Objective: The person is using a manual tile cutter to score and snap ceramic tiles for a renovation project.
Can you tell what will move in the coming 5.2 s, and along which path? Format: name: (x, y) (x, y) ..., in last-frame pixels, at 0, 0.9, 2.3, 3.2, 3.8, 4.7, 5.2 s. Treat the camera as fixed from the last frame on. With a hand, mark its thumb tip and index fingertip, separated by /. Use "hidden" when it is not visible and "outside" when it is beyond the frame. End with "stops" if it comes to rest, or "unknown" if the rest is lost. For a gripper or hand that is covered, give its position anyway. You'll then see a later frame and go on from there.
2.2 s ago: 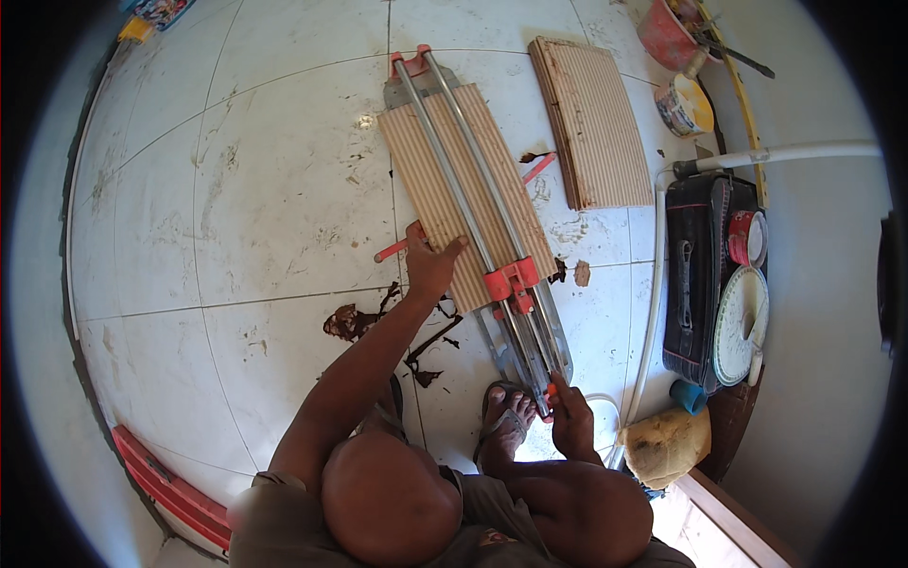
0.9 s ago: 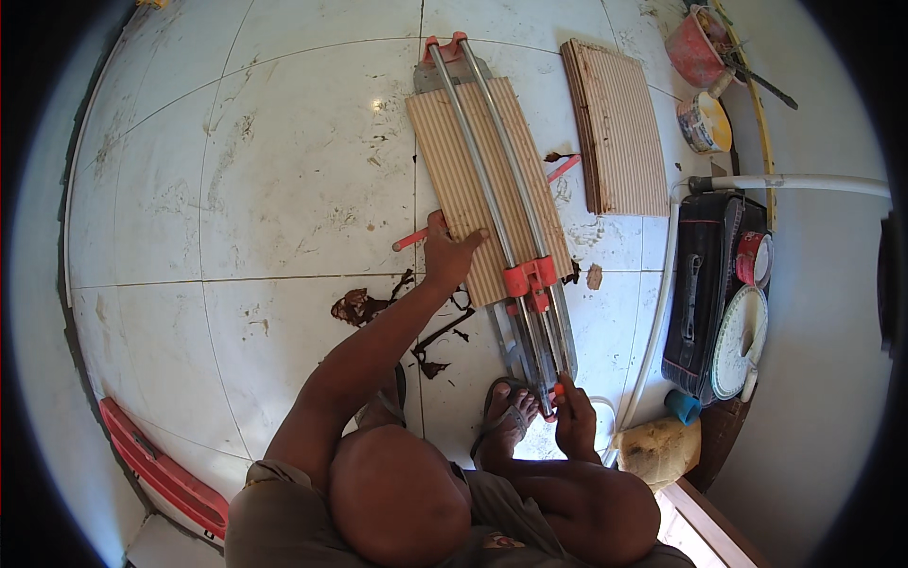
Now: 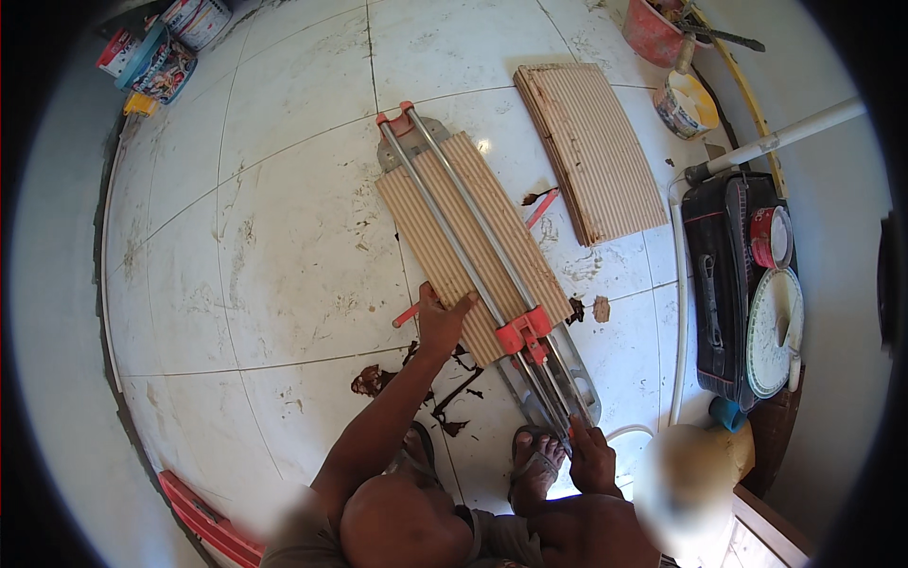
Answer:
tile cutter sliding lever with orange and black grip: (559, 400) (557, 400) (562, 407) (566, 407) (567, 395) (559, 394) (447, 187)
right hand: (575, 442)/(574, 419) (574, 443)/(574, 423) (555, 313)/(557, 296) (590, 458)/(599, 444) (587, 447)/(593, 425) (580, 439)/(581, 412) (467, 225)/(468, 195)

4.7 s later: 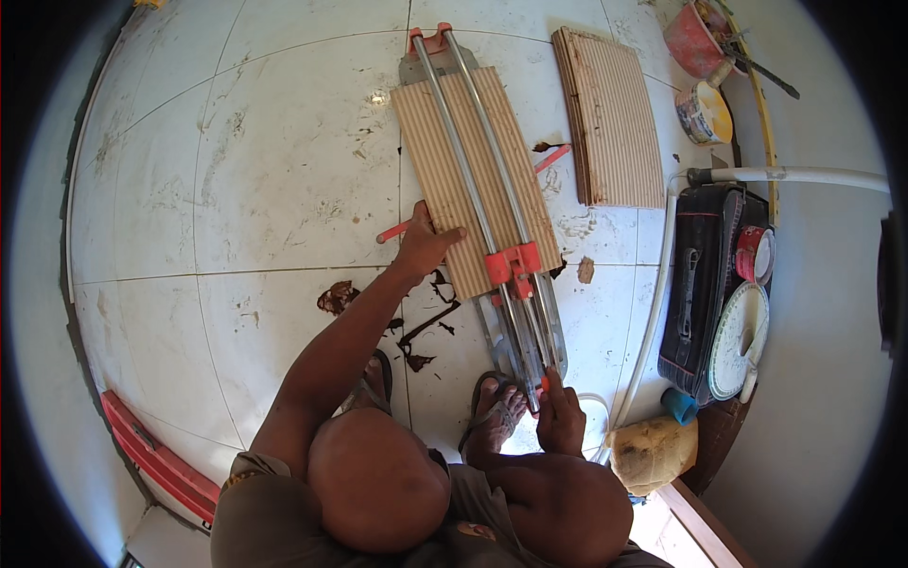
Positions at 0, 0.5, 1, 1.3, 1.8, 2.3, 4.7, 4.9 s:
beige ribbed ceramic tile: (477, 180) (465, 180) (469, 181) (467, 184) (465, 183) (467, 181) (433, 189) (437, 193)
cut strip of beige ribbed tile: hidden hidden hidden hidden hidden hidden (593, 181) (634, 157)
tile cutter sliding lever with orange and black grip: (535, 344) (468, 111) (466, 84) (470, 106) (469, 105) (471, 103) (551, 402) (551, 402)
left hand: (465, 229)/(443, 208) (461, 234)/(445, 209) (461, 229)/(445, 207) (459, 230)/(444, 209) (458, 225)/(442, 204) (459, 224)/(444, 200) (441, 214)/(425, 198) (447, 219)/(434, 206)
right hand: (545, 395)/(552, 368) (481, 152)/(488, 124) (469, 115)/(478, 101) (458, 144)/(483, 135) (468, 160)/(479, 147) (468, 158)/(477, 143) (535, 199)/(541, 207) (575, 196)/(582, 204)

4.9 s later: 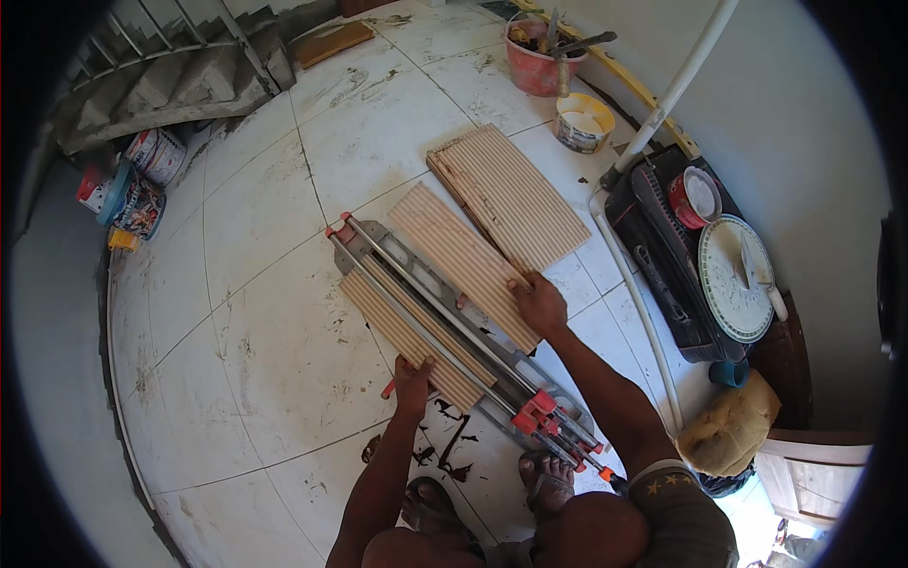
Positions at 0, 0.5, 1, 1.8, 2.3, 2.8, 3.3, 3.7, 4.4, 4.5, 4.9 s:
beige ribbed ceramic tile: (414, 341) (412, 343) (411, 344) (402, 355) (373, 393) (374, 367) (417, 309) (480, 225) (487, 203) stops
cut strip of beige ribbed tile: (465, 261) (526, 184) (515, 183) (515, 182) (525, 184) stops
left hand: (430, 357)/(419, 351) (428, 363)/(417, 358) (428, 366)/(418, 362) (414, 381)/(400, 365) (386, 425)/(367, 407) (390, 407)/(366, 384) (449, 355)/(421, 333) (469, 332)/(440, 299) (375, 422)/(375, 409) (369, 420)/(369, 406) (389, 362)/(386, 343)
right hand: (510, 283)/(525, 283) (560, 196)/(572, 203) (545, 205)/(568, 196) (526, 223)/(561, 193) (527, 220)/(561, 194) (529, 221)/(561, 195) (469, 407)/(476, 345) (506, 310)/(523, 260) (519, 297)/(537, 262) (579, 326)/(595, 296) (783, 372)/(797, 361)

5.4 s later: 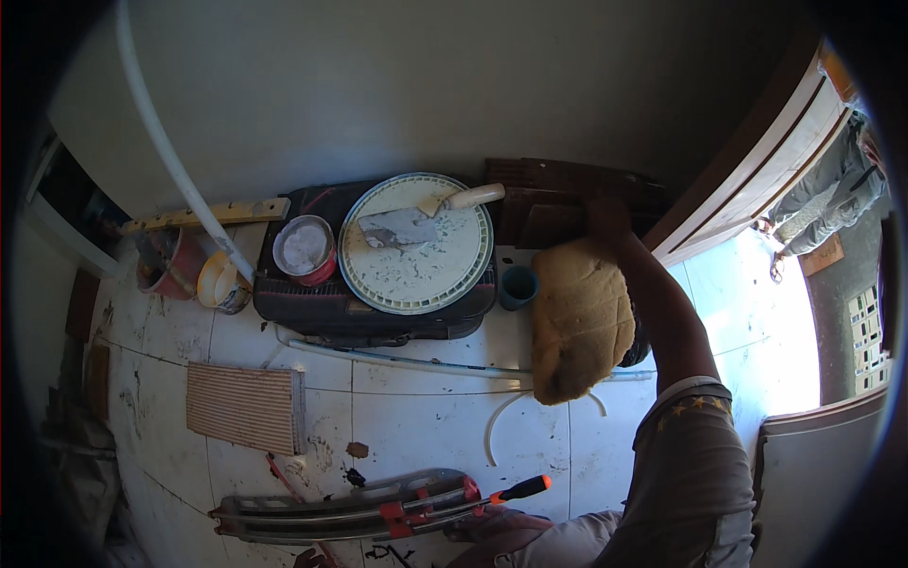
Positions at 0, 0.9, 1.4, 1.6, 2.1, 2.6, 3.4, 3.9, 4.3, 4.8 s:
stained beige ribbed ceramic tile: (565, 207) (416, 146) outside outside outside outside outside (325, 532) (316, 526) (311, 521)
left hand: (325, 563)/(311, 548) outside/(311, 567) outside/(260, 562) outside outside outside outside (316, 555)/(325, 544) (316, 547)/(325, 542) (308, 538)/(323, 542)
right hand: (592, 217)/(590, 199) (558, 107)/(548, 83) outside (282, 561)/outside outside outside (365, 503)/(350, 487) (350, 488)/(350, 473) (343, 496)/(353, 479) (339, 493)/(350, 476)

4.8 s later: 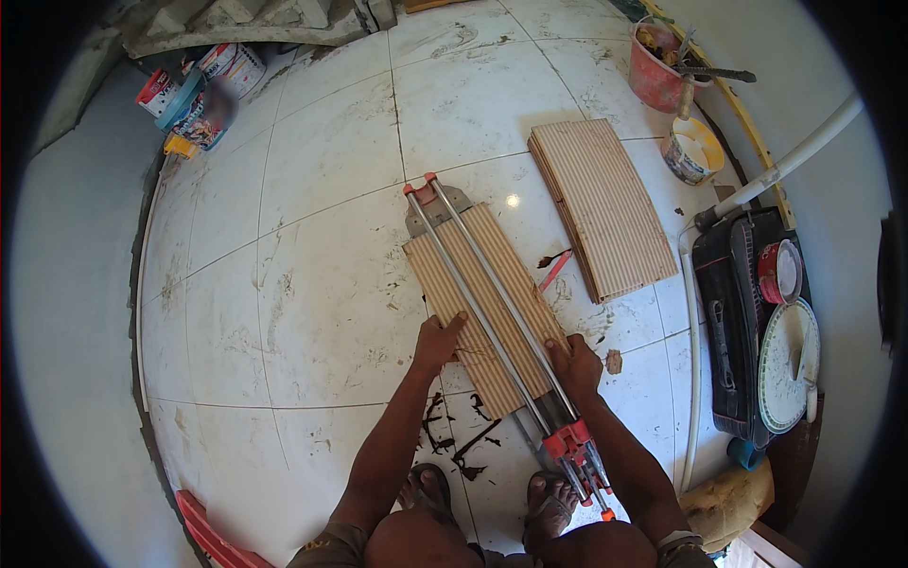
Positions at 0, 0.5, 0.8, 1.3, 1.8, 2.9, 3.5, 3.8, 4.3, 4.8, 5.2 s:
left hand: (464, 311)/(456, 324) (460, 306)/(454, 309) stops

